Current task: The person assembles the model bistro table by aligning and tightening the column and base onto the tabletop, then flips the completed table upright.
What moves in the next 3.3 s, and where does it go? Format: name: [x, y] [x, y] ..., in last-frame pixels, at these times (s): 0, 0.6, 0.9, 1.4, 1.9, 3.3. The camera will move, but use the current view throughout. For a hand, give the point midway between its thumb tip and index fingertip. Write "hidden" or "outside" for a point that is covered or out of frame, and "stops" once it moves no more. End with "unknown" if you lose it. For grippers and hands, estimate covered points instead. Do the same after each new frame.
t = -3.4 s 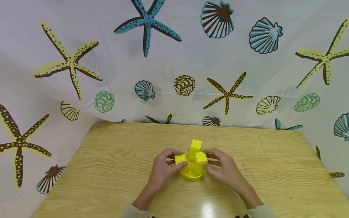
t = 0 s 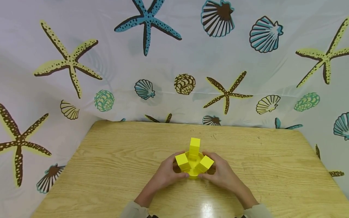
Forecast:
yellow round tabletop with legs: [193, 167] [194, 167] [195, 162] [197, 153] [197, 151] [195, 156]
yellow square table leg: [204, 165] [204, 165] [205, 149] [206, 136] hidden hidden
left hand: [177, 157] [177, 159] [177, 152] [177, 151] [175, 147] [175, 148]
right hand: [189, 158] [189, 159] [192, 153] [195, 147] [196, 145] [193, 149]

